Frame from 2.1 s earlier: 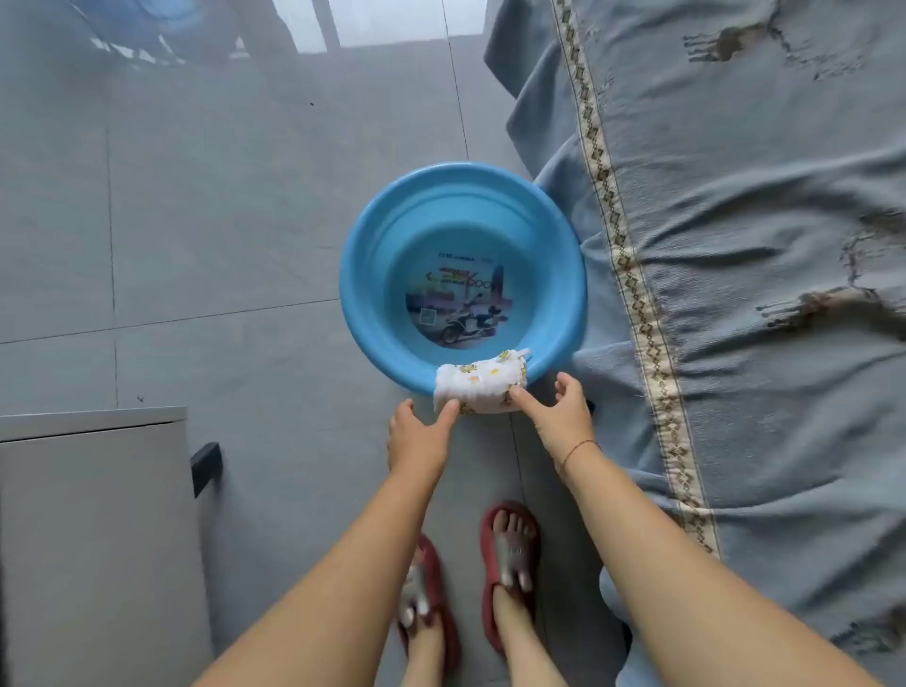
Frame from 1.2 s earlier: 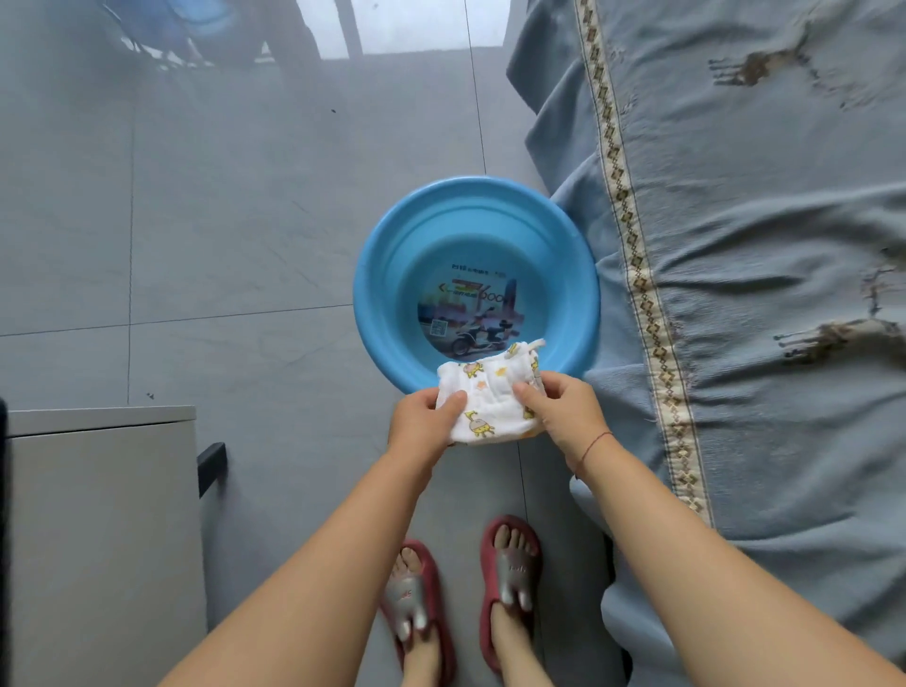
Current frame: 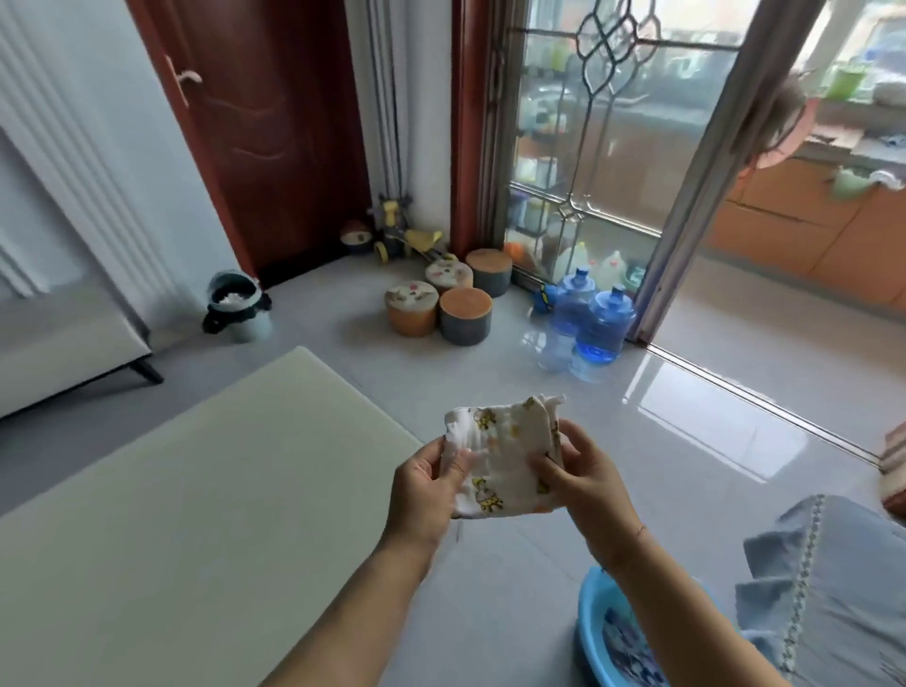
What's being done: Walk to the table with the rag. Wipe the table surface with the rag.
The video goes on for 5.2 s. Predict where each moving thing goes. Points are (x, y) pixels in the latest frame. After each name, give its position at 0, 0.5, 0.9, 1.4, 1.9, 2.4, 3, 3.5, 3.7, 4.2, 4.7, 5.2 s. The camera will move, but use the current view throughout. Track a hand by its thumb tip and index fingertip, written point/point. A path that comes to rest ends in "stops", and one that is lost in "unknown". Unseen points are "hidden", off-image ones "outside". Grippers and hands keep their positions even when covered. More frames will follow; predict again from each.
white rag with yellow giraffe print: (503, 458) outside outside outside hidden hidden outside outside outside outside outside outside
left hand: (473, 448)/(484, 442) outside outside unknown
right hand: (533, 460)/(531, 426) (31, 549)/(28, 512) outside outside unknown

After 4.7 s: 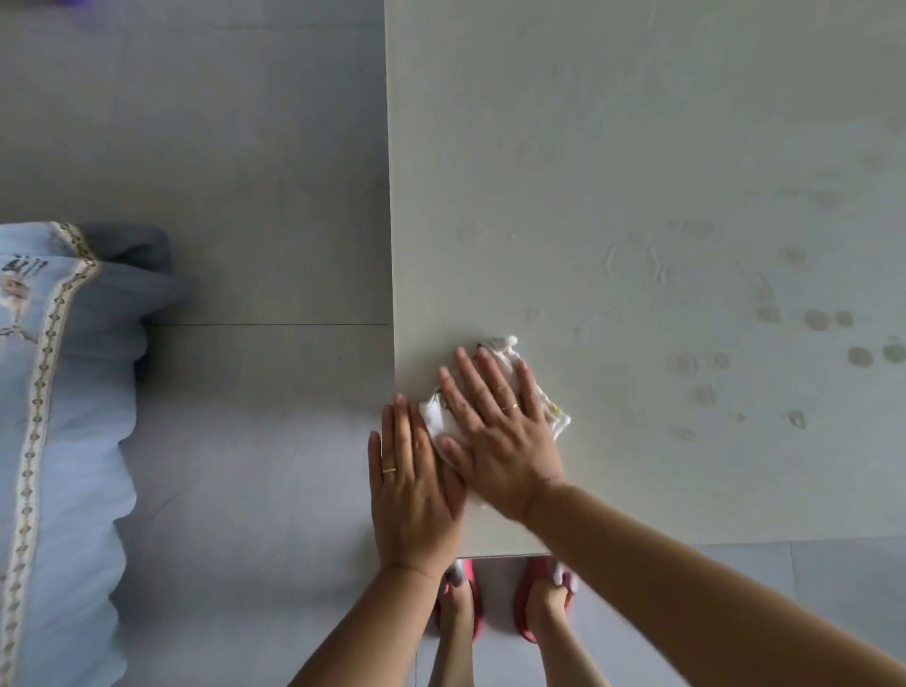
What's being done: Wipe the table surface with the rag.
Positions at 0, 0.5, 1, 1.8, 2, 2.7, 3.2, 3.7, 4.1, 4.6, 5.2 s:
white rag with yellow giraffe print: (491, 414) (478, 366) (467, 334) (516, 237) (527, 219) (510, 140) (492, 93) (488, 70) (533, 28) outside outside
left hand: (443, 452)/(412, 411) (452, 459)/(413, 413) (453, 463)/(416, 412) (453, 332)/(406, 291) (472, 239)/(424, 200) (462, 251)/(415, 211) (460, 253)/(417, 215) (461, 255)/(417, 215) (472, 189)/(427, 157) (464, 120)/(412, 89) (463, 122)/(412, 91)
right hand: (442, 431)/(446, 370) (434, 387)/(431, 326) (426, 355)/(423, 294) (467, 231)/(501, 181) (487, 237)/(488, 181) (464, 134)/(493, 86) (444, 90)/(469, 45) (444, 64)/(468, 20) (495, 21)/outside outside outside

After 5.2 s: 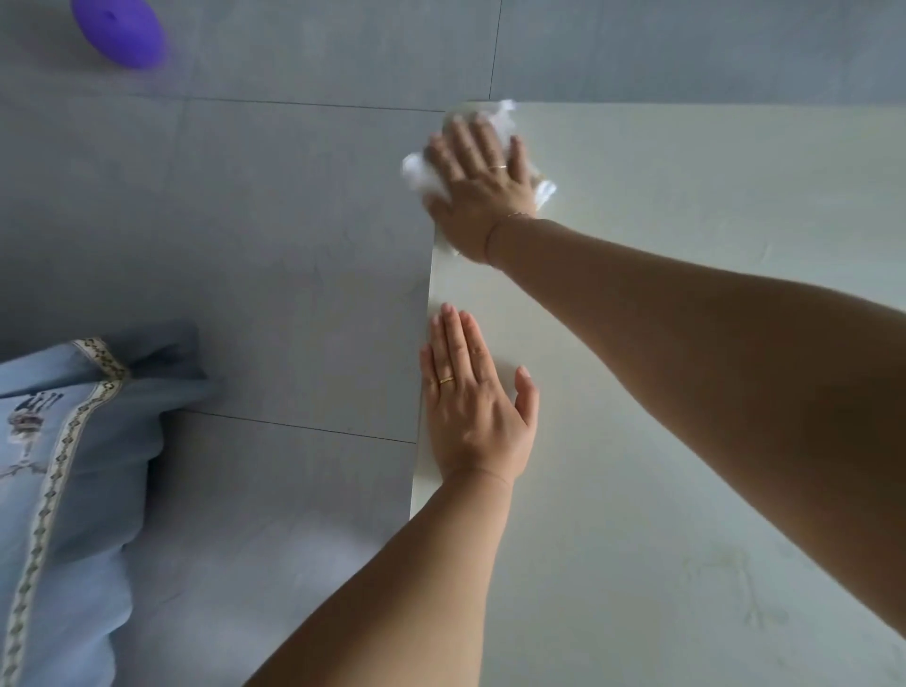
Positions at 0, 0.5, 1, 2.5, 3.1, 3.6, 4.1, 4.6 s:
white rag with yellow giraffe print: (480, 176) (576, 162) (693, 173) (728, 355) (653, 441) (664, 487) (672, 522) (647, 599)
left hand: (513, 365)/(457, 315) (515, 367)/(459, 316) (515, 367)/(457, 316) (507, 372)/(456, 317) (571, 547)/(524, 474) (573, 543)/(521, 470) (556, 547)/(522, 474) (554, 554)/(524, 478)
right hand: (431, 187)/(438, 134) (530, 160)/(558, 109) (643, 162)/(683, 117) (675, 348)/(715, 298) (602, 448)/(630, 388) (612, 496)/(636, 429) (618, 529)/(643, 463) (597, 610)/(618, 542)

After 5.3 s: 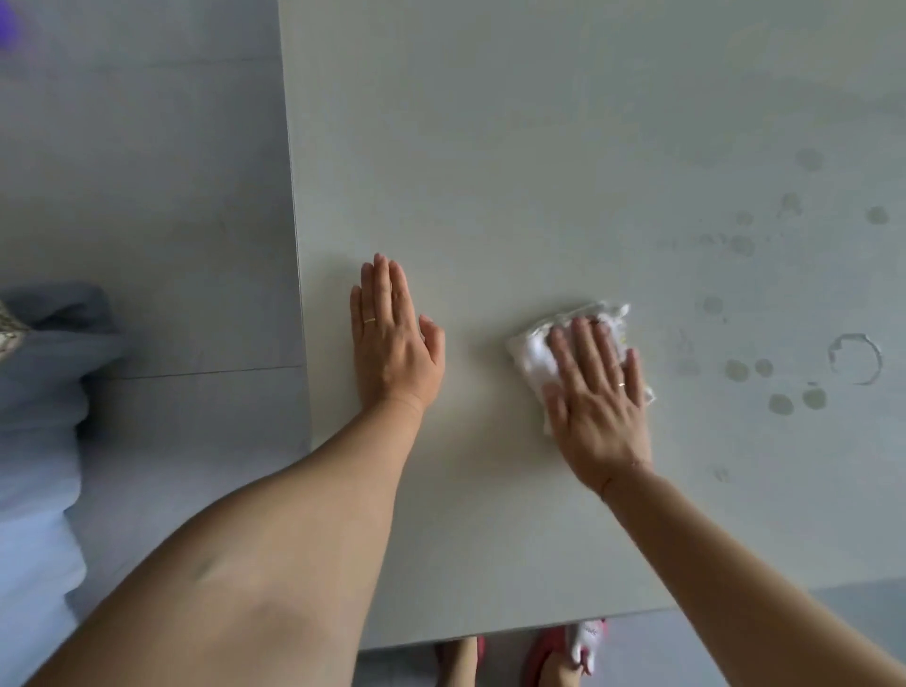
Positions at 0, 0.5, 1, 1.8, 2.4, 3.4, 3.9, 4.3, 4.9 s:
white rag with yellow giraffe print: (582, 367) (576, 431) (557, 506) (561, 559) (629, 568) (641, 467) (622, 413) (716, 338) (635, 311)
left hand: (419, 316)/(390, 269) (440, 447)/(420, 386) (438, 503)/(431, 438) (475, 520)/(447, 463) (524, 547)/(495, 482) (557, 418)/(524, 368) (551, 418)/(522, 369) (549, 427)/(521, 370) (547, 429)/(519, 373)
right hand: (550, 385)/(556, 330) (544, 455)/(542, 398) (532, 538)/(526, 478) (514, 578)/(515, 519) (597, 589)/(587, 532) (597, 491)/(589, 435) (581, 435)/(578, 381) (662, 333)/(696, 287) (589, 324)/(604, 269)

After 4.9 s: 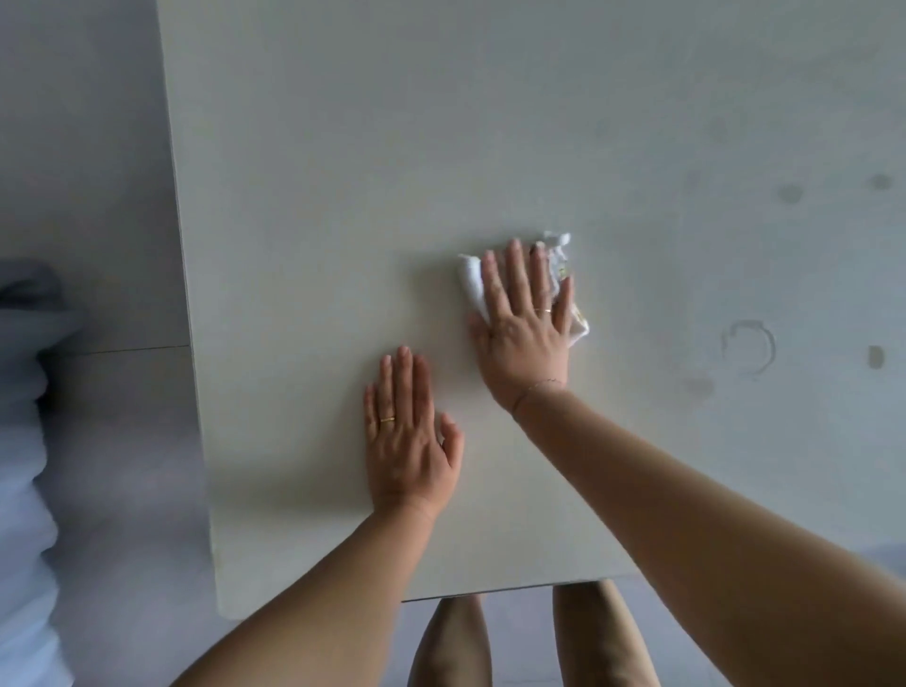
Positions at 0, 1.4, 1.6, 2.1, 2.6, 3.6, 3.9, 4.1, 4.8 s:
white rag with yellow giraffe print: (525, 297) (637, 116) (487, 153) (483, 104) (549, 37) outside outside outside outside
left hand: (436, 416)/(411, 360) (460, 220)/(423, 172) (461, 217)/(424, 177) (459, 222)/(423, 175) (457, 218)/(423, 176) (480, 93)/(439, 49) (476, 99)/(441, 71) (475, 97)/(439, 56) (473, 97)/(439, 55)
right hand: (479, 311)/(495, 253) (599, 114)/(626, 64) (453, 176)/(450, 119) (443, 127)/(443, 64) (504, 49)/outside outside outside outside outside

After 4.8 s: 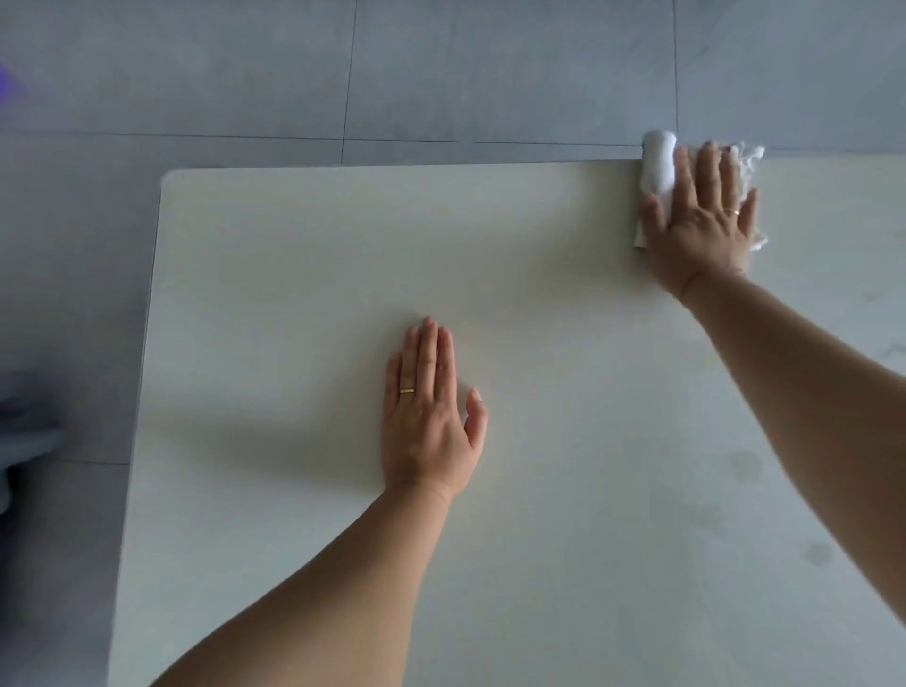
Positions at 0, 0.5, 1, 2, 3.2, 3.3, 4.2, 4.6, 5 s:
white rag with yellow giraffe print: (699, 194) (712, 235) (682, 323) (689, 467) (645, 617) (715, 604) outside outside outside
left hand: (466, 386)/(435, 331) (466, 389)/(434, 333) (465, 392)/(430, 334) (564, 523)/(524, 460) (563, 615)/(537, 545) (569, 646)/(541, 571) (570, 646)/(539, 569) (572, 651)/(543, 572) (566, 645)/(544, 573)
right hand: (650, 196)/(683, 149) (673, 243)/(684, 192) (646, 338)/(650, 283) (636, 489)/(658, 428) (590, 615)/(608, 547) (671, 597)/(684, 528) outside/(731, 641) outside/(810, 683) outside

